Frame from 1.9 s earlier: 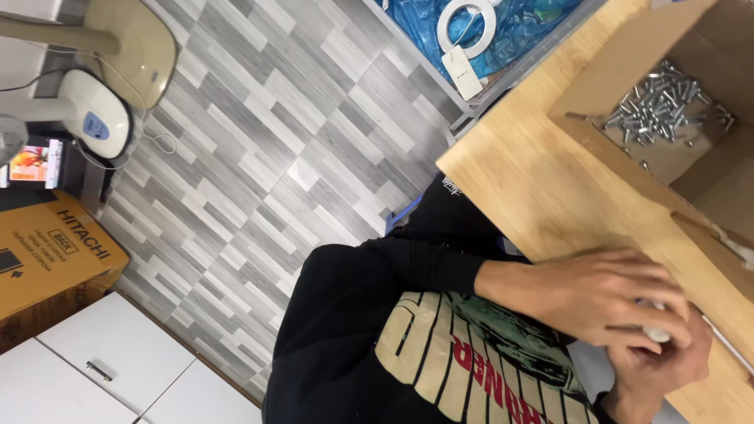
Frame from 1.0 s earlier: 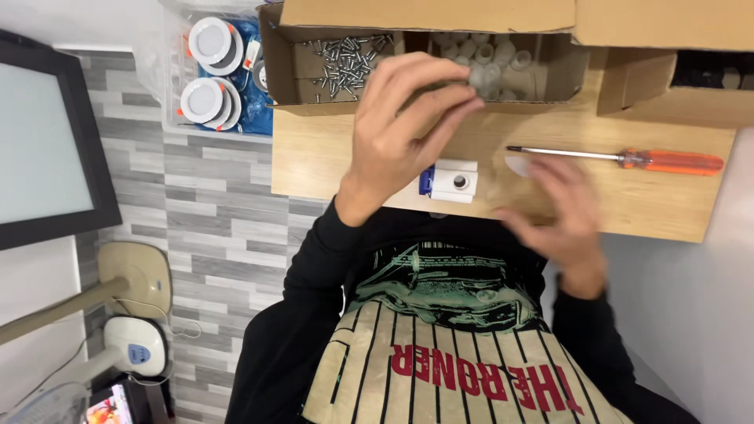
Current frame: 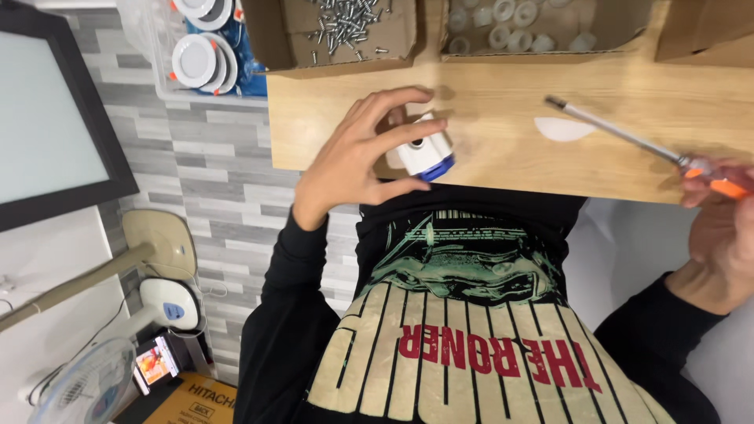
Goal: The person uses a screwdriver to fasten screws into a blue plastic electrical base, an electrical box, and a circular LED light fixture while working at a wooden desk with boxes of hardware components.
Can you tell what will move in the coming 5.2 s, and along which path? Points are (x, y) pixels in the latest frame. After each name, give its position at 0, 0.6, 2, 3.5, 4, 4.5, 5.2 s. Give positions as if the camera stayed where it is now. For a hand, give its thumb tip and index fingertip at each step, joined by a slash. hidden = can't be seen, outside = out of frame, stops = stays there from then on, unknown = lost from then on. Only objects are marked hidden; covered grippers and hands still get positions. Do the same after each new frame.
white electrical socket with blue lid: (425, 150) (462, 127) (466, 127) (470, 123) stops
orange-handled screwdriver: (688, 164) (618, 180) (615, 183) (624, 187) (623, 189) (624, 187) (630, 183)
left hand: (432, 190)/(439, 124) (490, 156)/(487, 109) (494, 155)/(490, 106) (500, 147)/(491, 101) (480, 146)/(486, 99) (479, 145)/(485, 99) (487, 149)/(487, 98)
right hand: (751, 198)/(730, 170) (688, 197)/(683, 180) (645, 202)/(675, 187) (676, 195)/(676, 177) (678, 189)/(678, 172) (681, 181)/(670, 176) (667, 205)/(687, 205)

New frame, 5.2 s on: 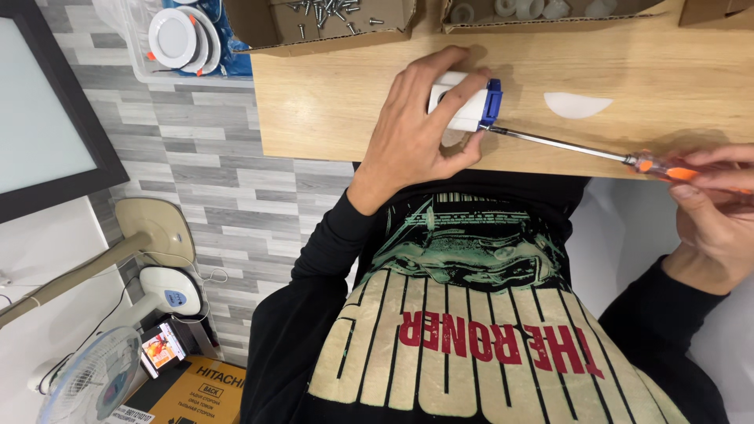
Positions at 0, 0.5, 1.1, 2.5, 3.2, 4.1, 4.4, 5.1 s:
orange-handled screwdriver: (634, 160) (663, 162) (679, 138) (631, 151) (623, 153) (627, 157) stops
left hand: (484, 131)/(483, 75) (488, 120)/(483, 114) (496, 166)/(481, 77) (495, 144)/(492, 104) (498, 144)/(494, 103) (498, 144)/(492, 104) (499, 144)/(493, 103) (484, 137)/(494, 107)
right hand: (674, 184)/(696, 184) (711, 188)/(727, 185) outside/(746, 138) (731, 172)/(707, 147) (670, 188)/(694, 152) (682, 172)/(693, 156) (734, 145)/(676, 141) (698, 165)/(692, 148)

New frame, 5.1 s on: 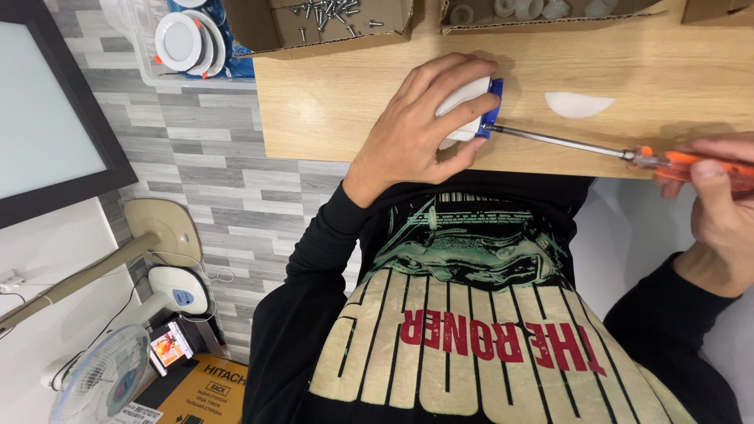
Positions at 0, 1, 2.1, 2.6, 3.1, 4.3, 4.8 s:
orange-handled screwdriver: (633, 155) (630, 156) (700, 133) (688, 141) (656, 145) (632, 150) (642, 145)
left hand: (483, 136)/(493, 105) (479, 124)/(491, 103) (390, 35)/(361, 43) (503, 138)/(482, 73) (493, 127)/(489, 107) (488, 127)/(503, 106) (488, 127)/(505, 108)
right hand: (703, 161)/(697, 144) (714, 151)/(694, 135) (747, 176)/(740, 138) outside/(710, 162) outside/(742, 140) (722, 139)/(688, 138) (692, 174)/(724, 140)

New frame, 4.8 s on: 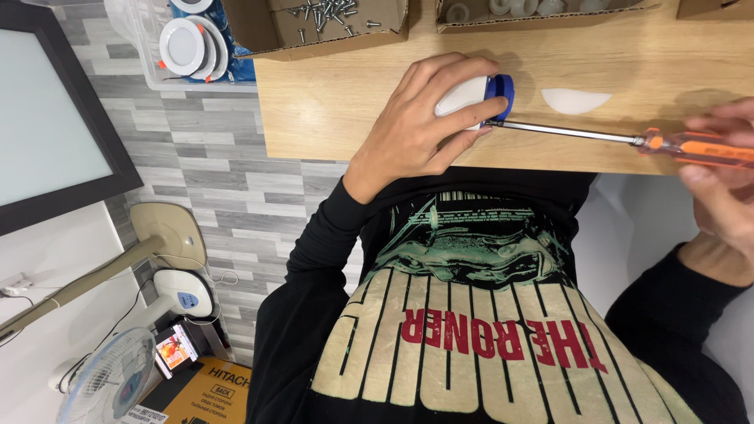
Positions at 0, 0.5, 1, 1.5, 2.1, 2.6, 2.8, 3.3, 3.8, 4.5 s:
orange-handled screwdriver: (642, 141) (639, 146) (630, 152) (636, 139) (643, 139) (642, 140) (646, 139) (654, 134) (662, 126) (667, 125)
right hand: (692, 170)/(724, 135) (705, 165)/(717, 146) (722, 138)/(699, 128) (725, 166)/(711, 115) (694, 164)/(722, 129) (714, 162)/(720, 148) (705, 164)/(720, 150) (731, 152)/(719, 135) outside/(724, 100) outside/(726, 103)

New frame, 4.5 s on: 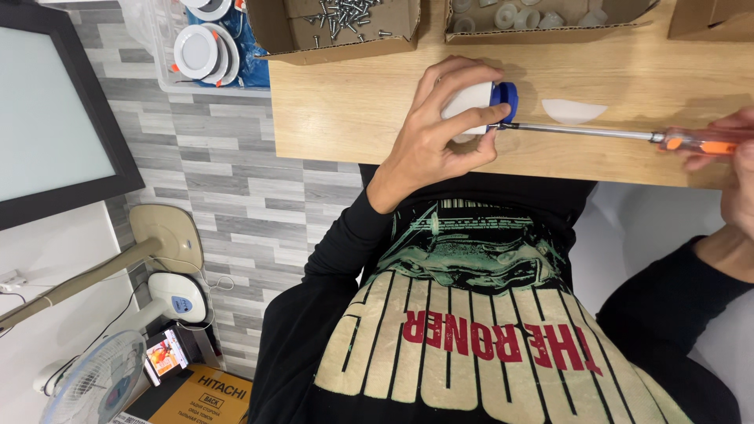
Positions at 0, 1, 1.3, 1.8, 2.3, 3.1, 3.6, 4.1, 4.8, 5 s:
orange-handled screwdriver: (661, 138) (699, 133) (678, 147) (650, 149) (644, 149) (636, 147) stops
left hand: (493, 121)/(507, 112) (496, 140)/(474, 78) (510, 138)/(496, 82) (504, 132)/(500, 105) (505, 130)/(504, 104) (502, 130)/(510, 107) (501, 130)/(509, 106) (497, 125)/(516, 107) (487, 125)/(511, 110) (490, 128)/(506, 112)
right hand: (745, 140)/(717, 119) outside/(746, 125) outside/(725, 143) (751, 170)/(734, 141) (741, 155)/(719, 137) (682, 168)/(700, 134) (694, 163)/(710, 145) (700, 156)/(701, 137) (704, 154)/(708, 136) (687, 165)/(718, 146)

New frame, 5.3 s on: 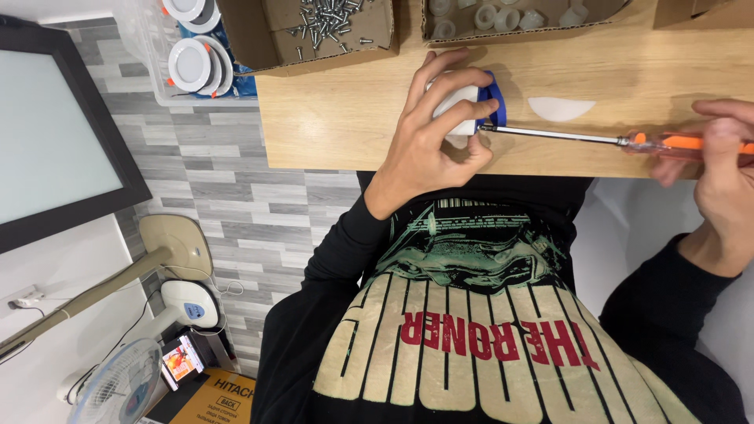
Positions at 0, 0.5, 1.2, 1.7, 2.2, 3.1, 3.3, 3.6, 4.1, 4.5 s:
white electrical socket with blue lid: (469, 106) (470, 107) (470, 106) (471, 106) (472, 107) (465, 125) (465, 125) (472, 115) stops
orange-handled screwdriver: (628, 141) (631, 132) (634, 140) (637, 136) (653, 138) (699, 90) (692, 81) (655, 75) (619, 73) (617, 76)
left hand: (476, 128)/(493, 111) (476, 129)/(494, 114) (478, 128)/(494, 112) (480, 128)/(496, 115) (488, 127)/(496, 115) (357, 40)/(340, 44) (388, 73)/(361, 91) (491, 149)/(501, 73) (494, 144)/(505, 87) (495, 144)/(495, 99)
right hand: (721, 117)/(697, 109) (690, 155)/(704, 111) (739, 113)/(704, 106) (735, 142)/(708, 105) (723, 151)/(721, 140) outside/(727, 99) outside/(746, 87) (700, 95)/(729, 81) (645, 92)/(669, 80) (658, 89)/(674, 77)

